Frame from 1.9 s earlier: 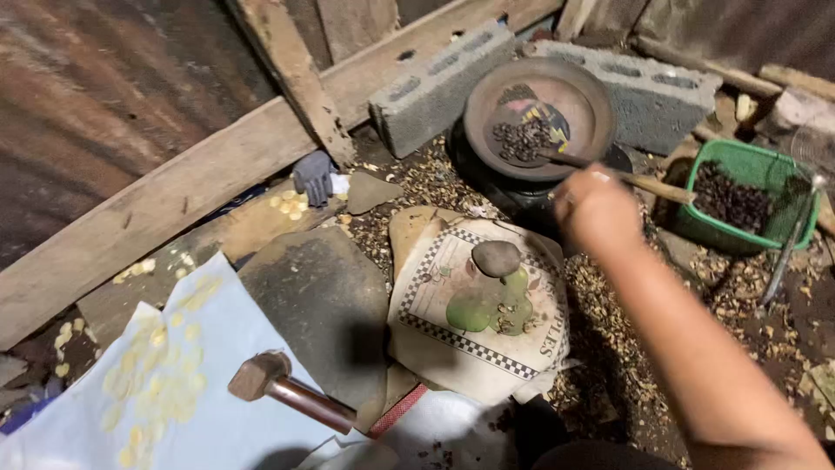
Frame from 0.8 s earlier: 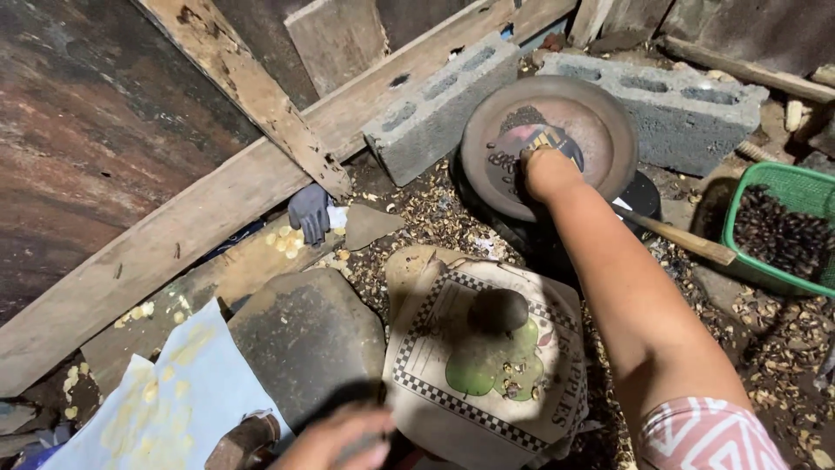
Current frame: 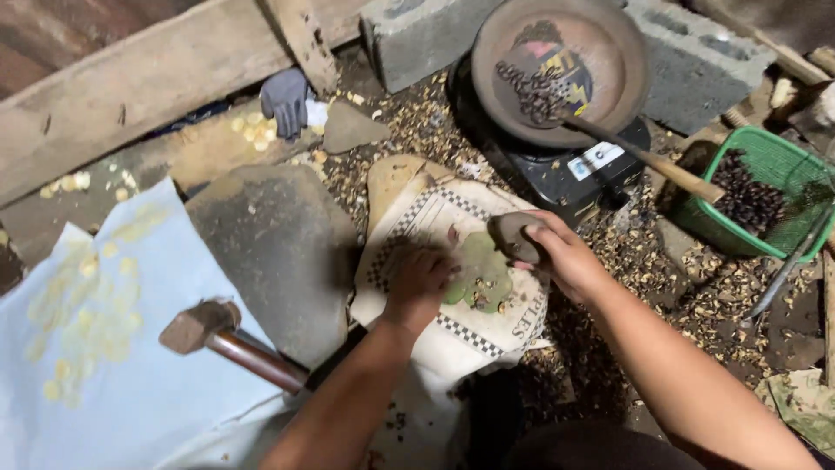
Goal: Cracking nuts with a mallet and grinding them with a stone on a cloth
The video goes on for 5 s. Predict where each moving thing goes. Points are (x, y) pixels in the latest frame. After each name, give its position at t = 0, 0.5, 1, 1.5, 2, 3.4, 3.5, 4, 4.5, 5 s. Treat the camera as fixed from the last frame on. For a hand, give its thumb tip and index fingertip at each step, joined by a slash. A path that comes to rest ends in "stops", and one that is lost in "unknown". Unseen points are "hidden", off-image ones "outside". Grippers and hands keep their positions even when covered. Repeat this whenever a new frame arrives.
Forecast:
round grey stone: (518, 236) (471, 262) (471, 253) (455, 249) (453, 257) (446, 242) (438, 252) (415, 252) (419, 249) (522, 266)
small handful of nuts: (469, 219) (453, 242) (439, 263) hidden hidden (402, 261) (409, 263) (424, 270) (440, 278) (458, 286)
left hand: (455, 273)/(455, 263) (450, 269)/(447, 259) (439, 267)/(438, 257) (427, 261)/(430, 248) (439, 258)/(432, 251) (405, 263)/(403, 255) (411, 267)/(406, 258) (415, 278)/(398, 245) (416, 280)/(400, 242) (419, 377)/(417, 357)
right hand: (521, 225)/(518, 208) (466, 281)/(470, 245) (469, 268)/(474, 242) (454, 265)/(455, 233) (455, 279)/(454, 249) (448, 254)/(453, 228) (439, 267)/(447, 245) (419, 269)/(418, 238) (427, 263)/(425, 233) (518, 272)/(529, 246)

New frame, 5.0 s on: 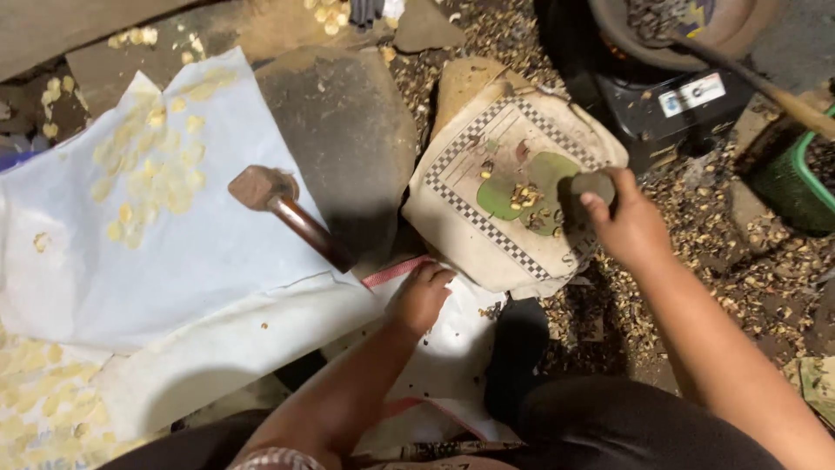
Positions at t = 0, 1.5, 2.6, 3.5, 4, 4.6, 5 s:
round grey stone: (591, 191) (573, 173) (586, 178) stops
metal mallet with brown handle: (283, 208) (283, 208) (283, 208) (283, 208) (271, 213) (228, 108) (264, 153)
small handful of nuts: (524, 197) (524, 197) hidden (464, 181) hidden hidden hidden
left hand: (452, 294)/(453, 275) (473, 232)/(470, 216) (488, 186)/(494, 183) (472, 165)/(491, 160) (89, 170)/(113, 170) (238, 171)/(232, 168) (214, 178)/(207, 170)
right hand: (585, 196)/(602, 173) (568, 194)/(577, 157) (535, 206)/(536, 200) (575, 140)/(573, 113) (277, 244)/(307, 211) (231, 150)/(257, 158) (268, 175)/(299, 165)

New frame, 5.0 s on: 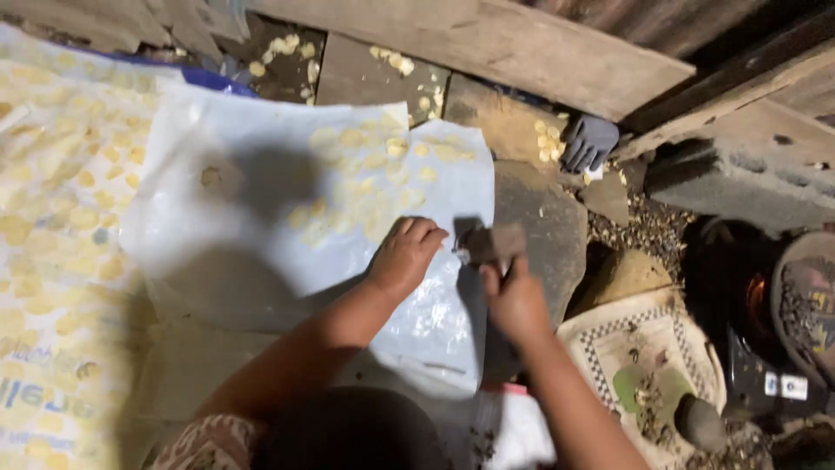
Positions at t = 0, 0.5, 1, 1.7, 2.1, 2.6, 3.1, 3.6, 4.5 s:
metal mallet with brown handle: (497, 251) (499, 226) (492, 207) (544, 208) (478, 207) (478, 234) (526, 194) (469, 184) (450, 212)
left hand: (443, 243)/(444, 235) (444, 236)/(442, 231) (438, 220)/(440, 213) (441, 223)/(435, 190) (418, 239)/(422, 229) (414, 237)/(423, 227) (437, 214)/(438, 182) (400, 245)/(403, 237) (398, 244)/(369, 198)
right hand: (487, 269)/(510, 274) (488, 248)/(512, 255) (482, 229)/(507, 229) (522, 223)/(518, 227) (476, 233)/(503, 232) (476, 255)/(506, 252) (506, 198)/(532, 170) (466, 212)/(496, 208) (453, 235)/(482, 235)

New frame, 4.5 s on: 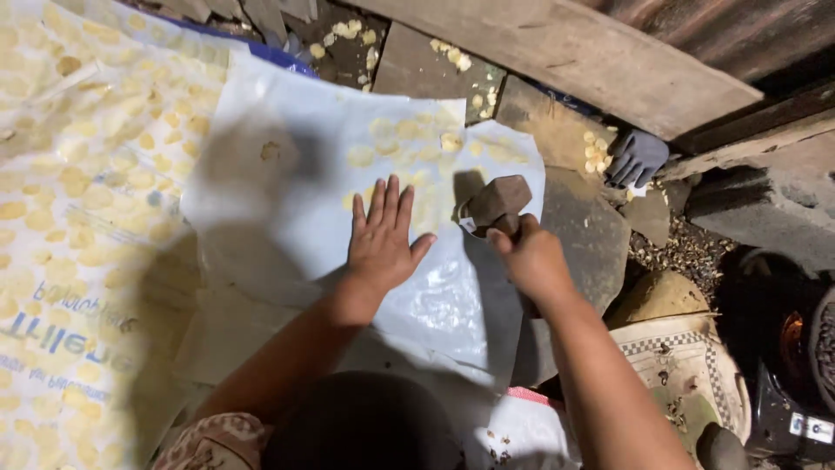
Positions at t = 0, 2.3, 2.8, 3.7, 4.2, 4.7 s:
metal mallet with brown handle: (500, 209) (720, 423) stops
batch of dark roasted nuts: (822, 337) (822, 337) (822, 337) outside (832, 344) outside
left hand: (435, 236)/(410, 188) (612, 464)/(620, 442) outside outside/(829, 428) outside outside
right hand: (491, 233)/(519, 235) outside outside outside outside outside

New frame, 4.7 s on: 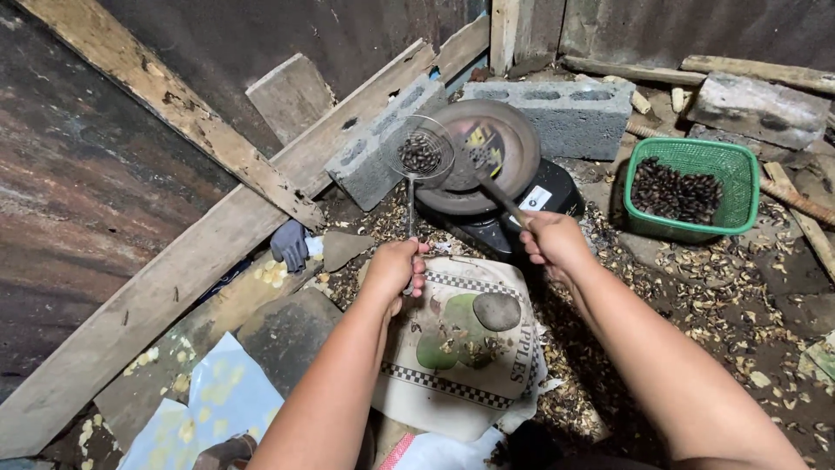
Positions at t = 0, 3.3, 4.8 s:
slotted spatula with wooden handle: (488, 183) (697, 210) (510, 164)
round wire strainer: (417, 157) (468, 173) (439, 129)
left hand: (413, 238)/(426, 249) (315, 440)/(318, 405) (377, 226)/(400, 235)
right hand: (533, 221)/(527, 213) (721, 272)/(714, 256) (536, 202)/(530, 192)

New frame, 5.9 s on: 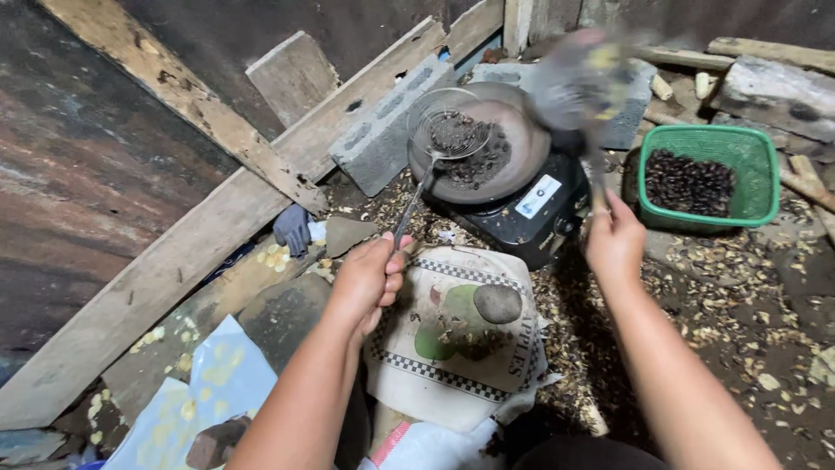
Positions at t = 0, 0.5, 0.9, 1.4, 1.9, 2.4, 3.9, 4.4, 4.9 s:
round grey stone: (497, 303) (497, 303) (480, 305) (567, 328) hidden hidden (599, 346) stops
apple-print cloth with checkered border: (454, 333) (454, 333) (442, 339) (447, 333) (532, 333) (517, 354) (459, 340) stops
slotted spatula with wooden handle: (590, 117) (697, 204) (675, 193) stops
round wire strainer: (447, 131) (472, 159) (461, 158) (461, 158) (461, 158) (461, 158) (443, 159) (435, 149) (435, 149)
left hand: (387, 233)/(409, 242) (437, 271)/(446, 272) (387, 333)/(374, 317) (374, 335)/(354, 323) (571, 383)/(561, 338) (462, 364)/(462, 343) (375, 307)/(385, 302) (376, 307)/(378, 294) (383, 253)/(393, 244)
right hand: (599, 209)/(604, 195) (652, 248)/(680, 233) (471, 330)/(456, 305) (548, 342)/(553, 318) (575, 315)/(566, 313) (525, 300)/(525, 286) (548, 218)/(543, 203) (447, 154)/(467, 133) (456, 166)/(461, 160)

